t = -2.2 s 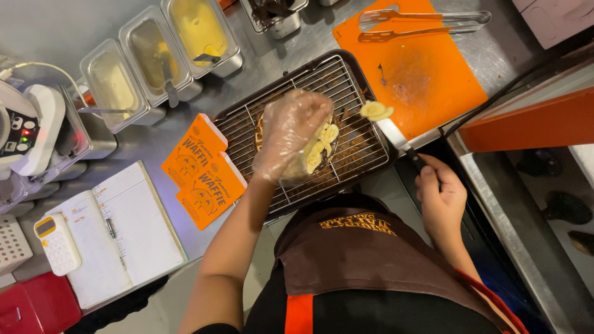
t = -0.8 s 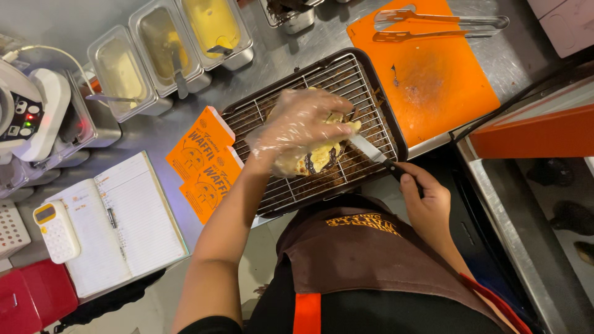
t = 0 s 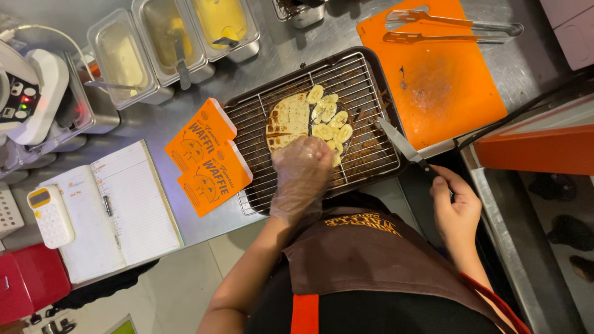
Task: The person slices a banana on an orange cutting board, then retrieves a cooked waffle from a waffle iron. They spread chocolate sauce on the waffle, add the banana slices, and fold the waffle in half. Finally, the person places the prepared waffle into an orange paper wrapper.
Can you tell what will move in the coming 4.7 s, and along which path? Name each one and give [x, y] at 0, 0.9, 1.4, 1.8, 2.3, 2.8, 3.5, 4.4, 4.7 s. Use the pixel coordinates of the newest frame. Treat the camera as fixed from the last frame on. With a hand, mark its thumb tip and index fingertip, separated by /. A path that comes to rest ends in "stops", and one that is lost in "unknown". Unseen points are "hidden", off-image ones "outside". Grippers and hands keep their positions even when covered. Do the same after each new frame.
black-handled knife: [411, 153] [385, 140] [422, 121] [403, 94] [387, 112] stops
waffle: [304, 130] [309, 130] [327, 114] [320, 119] [304, 148] stops
left hand: [328, 148]/[319, 154] [299, 135]/[290, 123] [363, 145]/[335, 107] [368, 137]/[342, 95] [288, 194]/[286, 194] [262, 259]/[272, 264] [235, 286]/[278, 279] [225, 327]/[263, 297] [240, 302]/[277, 281]
right hand: [437, 180]/[432, 169] [414, 159]/[409, 148] [439, 143]/[438, 131] [418, 125]/[419, 107] [403, 164]/[402, 149] [303, 269]/[295, 255] [293, 287]/[297, 286] [309, 278]/[310, 276] [295, 292]/[294, 284]

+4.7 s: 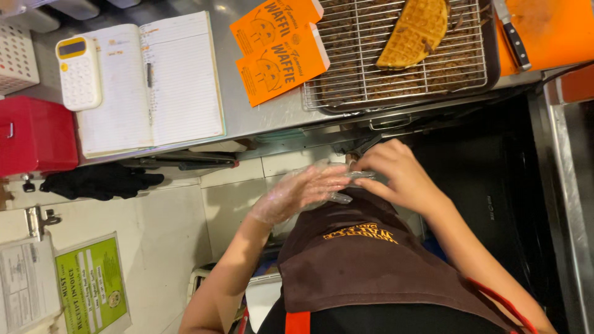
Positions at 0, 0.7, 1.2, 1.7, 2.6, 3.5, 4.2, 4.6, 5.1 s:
waffle: [415, 32] [415, 32] [415, 32] [415, 32] [415, 32] [415, 32] [415, 32] [415, 32] [415, 2]
metal tongs: outside outside outside outside [484, 50] [435, 93] [441, 119] [466, 58] [456, 49]
orange paper waffle wrapper: [282, 65] [282, 65] [282, 65] [282, 65] [315, 34] outside [316, 21] [323, 12] [308, 29]
left hand: [313, 167]/[342, 169] [370, 165]/[393, 147] [383, 148]/[382, 131] [315, 122]/[324, 125] [314, 54]/[308, 18] [393, 27]/outside outside outside [283, 16]/outside
right hand: [365, 178]/[367, 170] [411, 166]/[420, 145] [401, 138]/[404, 125] [425, 134]/[411, 130] [523, 79]/[514, 63] [463, 106]/[450, 92] [486, 126]/[468, 127] [509, 56]/[505, 72] [489, 54]/[480, 68]

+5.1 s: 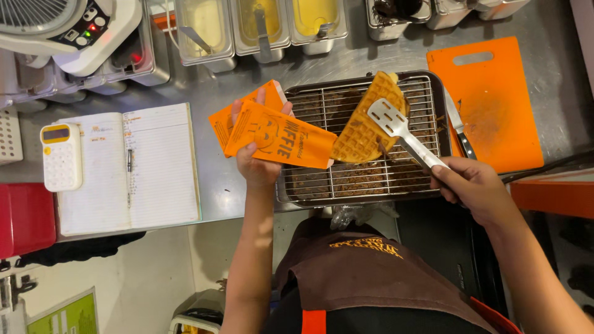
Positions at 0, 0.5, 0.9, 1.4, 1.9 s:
waffle: [372, 121] [380, 120] [383, 119] [400, 108] [373, 167]
metal tongs: [415, 146] [419, 152] [414, 157] [411, 155] [401, 201]
orange paper waffle wrapper: [281, 136] [282, 129] [295, 128] [336, 125] [310, 120]
left hand: [254, 143]/[240, 97] [252, 139]/[242, 87] [272, 141]/[245, 102] [322, 148]/[313, 127] [310, 136]/[317, 121]
right hand: [437, 169]/[431, 179] [437, 176]/[430, 186] [430, 181]/[420, 188] [413, 184]/[405, 185] [421, 227]/[409, 222]

